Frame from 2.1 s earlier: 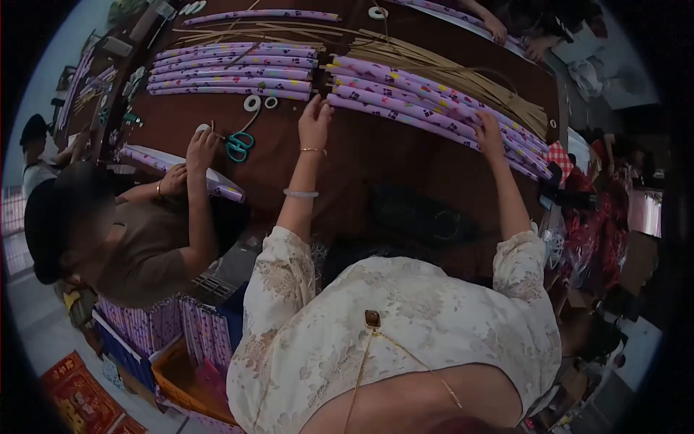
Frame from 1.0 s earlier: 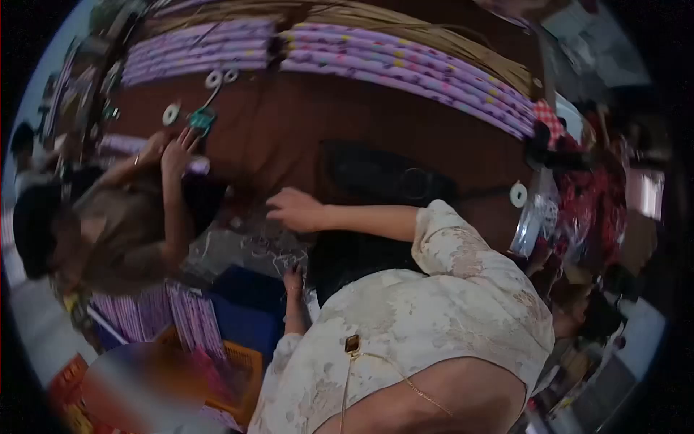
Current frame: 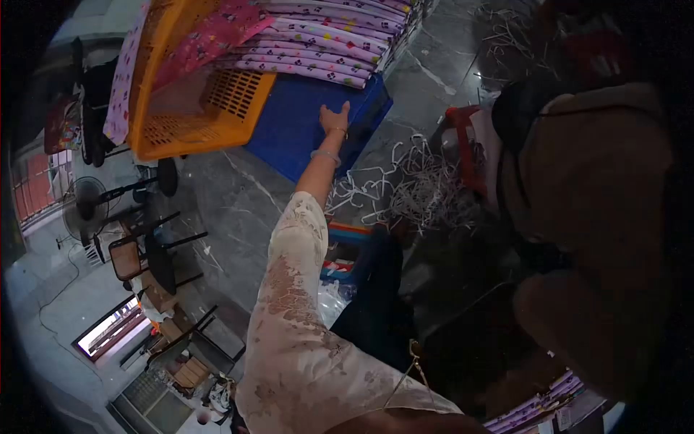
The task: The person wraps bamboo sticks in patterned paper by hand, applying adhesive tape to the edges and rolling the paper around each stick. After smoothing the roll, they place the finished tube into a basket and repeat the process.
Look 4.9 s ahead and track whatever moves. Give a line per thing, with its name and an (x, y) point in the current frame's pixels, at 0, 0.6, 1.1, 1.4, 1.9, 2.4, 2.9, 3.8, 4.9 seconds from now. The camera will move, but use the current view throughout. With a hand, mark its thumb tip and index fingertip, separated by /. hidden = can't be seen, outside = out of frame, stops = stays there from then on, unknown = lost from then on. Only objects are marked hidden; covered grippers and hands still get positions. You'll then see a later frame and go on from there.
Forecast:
purple patterned paper roll: (298, 67) (300, 66) (298, 70) (297, 70) (275, 121) (304, 376) outside outside outside
purple patterned paper roll: hidden (296, 75) (294, 79) (292, 79) (262, 132) (271, 362) hidden outside (458, 415)
left hand: (349, 102)/(321, 105) (333, 67)/(328, 74) (328, 72)/(332, 76) (329, 76)/(324, 84) (281, 144)/(290, 135) (279, 413)/(289, 393) outside outside outside
right hand: (492, 383)/(509, 390) (488, 381)/(504, 390) (485, 387)/(501, 396) (483, 388)/(498, 397) (466, 401)/(478, 412) (447, 421)/(459, 427) outside outside (441, 432)/outside

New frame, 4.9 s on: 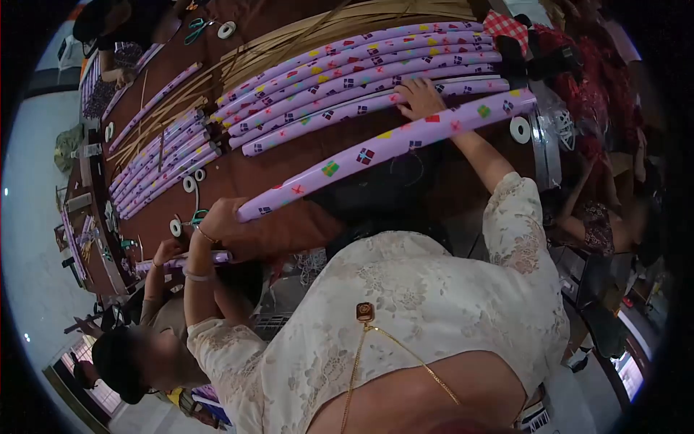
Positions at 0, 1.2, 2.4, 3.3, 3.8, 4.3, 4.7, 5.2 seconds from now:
purple patterned paper roll: (388, 144) (385, 117) (354, 131) (354, 138) (358, 146) (359, 149) (361, 151) (369, 149)
left hand: (257, 223)/(254, 207) (269, 191)/(266, 175) (268, 158)/(276, 142) (281, 165)/(282, 157) (284, 177)/(288, 170) (291, 180)/(288, 164) (295, 183)/(289, 171) (294, 183)/(291, 172)
right hand: (402, 106)/(398, 88) (402, 197)/(376, 165) (419, 121)/(414, 106) (421, 131)/(420, 115) (419, 140)/(417, 125) (421, 141)/(421, 123) (369, 132)/(369, 122) (356, 131)/(361, 127)

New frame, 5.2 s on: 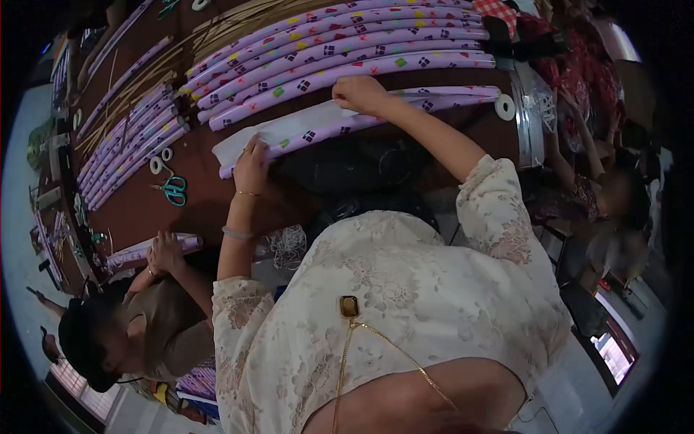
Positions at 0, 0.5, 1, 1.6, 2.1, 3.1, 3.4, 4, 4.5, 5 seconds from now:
purple patterned paper roll: (349, 122) (342, 121) (343, 122) (356, 125) (357, 125) (318, 134) (326, 132) (334, 125) (339, 129) (338, 131)
right hand: (337, 101)/(342, 98) (346, 93)/(343, 91) (355, 90)/(355, 86) (371, 94)/(375, 94) (407, 83)/(407, 82) (365, 125)/(359, 110) (398, 128)/(391, 113) (398, 118)/(394, 101) (402, 127)/(400, 109) (399, 127)/(397, 114)

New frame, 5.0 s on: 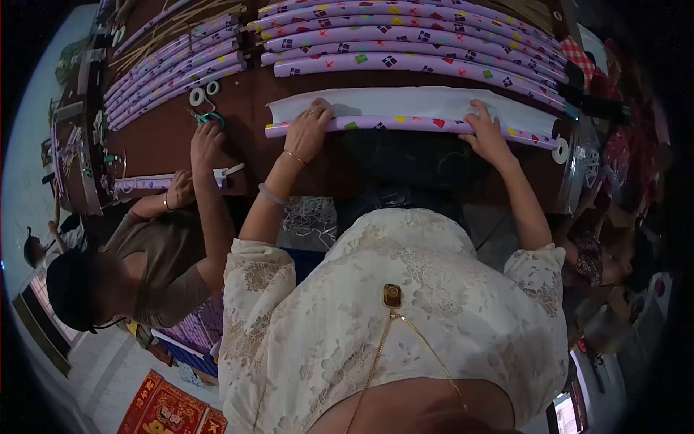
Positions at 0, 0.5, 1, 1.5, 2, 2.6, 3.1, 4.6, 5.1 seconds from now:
purple patterned paper roll: (410, 119) (397, 116) (395, 117) (405, 116) (409, 115) (426, 118) stops
left hand: (321, 122)/(331, 111) (320, 124)/(325, 115) (275, 98)/(273, 87) (271, 100)/(269, 96) (279, 99)/(271, 97) (283, 78)/(279, 73) (337, 112)/(335, 90) (340, 120)/(328, 89) (341, 126)/(335, 113)
right hand: (466, 136)/(469, 123) (464, 132)/(468, 119) (466, 133)/(469, 119) (469, 137)/(473, 121) (467, 139)/(472, 123) (464, 137)/(473, 124) (464, 137)/(470, 120) (493, 141)/(494, 126) (492, 141)/(495, 128)

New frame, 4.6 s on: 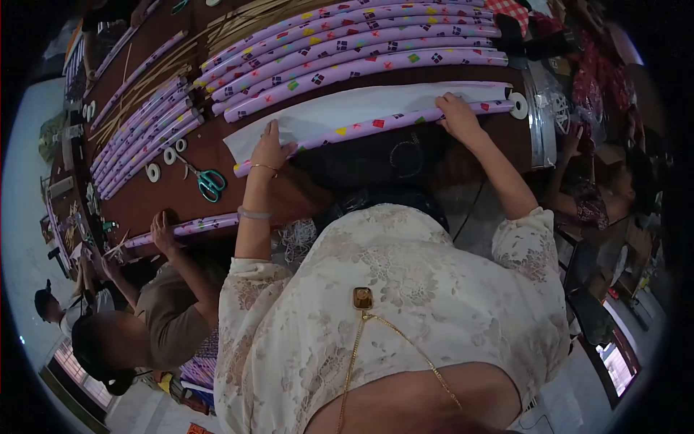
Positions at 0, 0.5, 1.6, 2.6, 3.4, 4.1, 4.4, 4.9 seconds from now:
purple patterned paper roll: (367, 123) (369, 120) (386, 113) (358, 118) (328, 130) stops
white adhesive tape roll: (518, 105) (518, 105) (518, 105) (438, 102) (292, 126) (273, 128) (271, 129) (267, 132)
left hand: (293, 146)/(274, 121) (294, 151)/(285, 141) (287, 152)/(286, 136) (286, 148)/(283, 132) (277, 134)/(276, 126) (239, 146)/(237, 148) (235, 146)/(235, 149) (233, 144)/(232, 149)
right hand: (443, 120)/(439, 105) (442, 120)/(441, 106) (444, 120)/(443, 103) (453, 97)/(430, 90) (306, 126)/(298, 129) (275, 139)/(282, 126) (273, 140)/(277, 127) (269, 140)/(274, 130)

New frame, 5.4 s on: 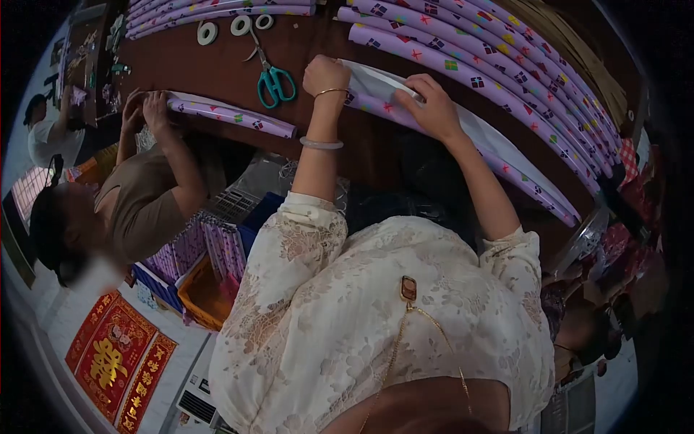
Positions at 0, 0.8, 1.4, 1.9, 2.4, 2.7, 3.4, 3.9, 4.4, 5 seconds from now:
purple patterned paper roll: (455, 137) (460, 138) (463, 139) (458, 136) (461, 135) (463, 135) (465, 136) (467, 137) (472, 145) (477, 148)
white adhesive tape roll: (404, 89) (492, 130) (492, 131) (481, 120) hidden hidden hidden hidden (474, 120) (547, 179)
left hand: (339, 62)/(333, 65) (341, 63)/(332, 65) (339, 64)/(334, 63) (338, 64)/(334, 64) (342, 64)/(327, 64) (339, 60)/(328, 73) (402, 80)/(388, 76) (365, 59)/(357, 54) (459, 106)/(446, 99) (458, 108)/(444, 100)
right hand: (398, 95)/(405, 87) (481, 124)/(490, 132) (482, 124)/(496, 126) (479, 119)/(489, 118) (483, 118)/(485, 115) (482, 116)/(484, 114) (480, 114)/(485, 111) (479, 115)/(486, 112) (472, 120)/(488, 120) (541, 172)/(539, 177)

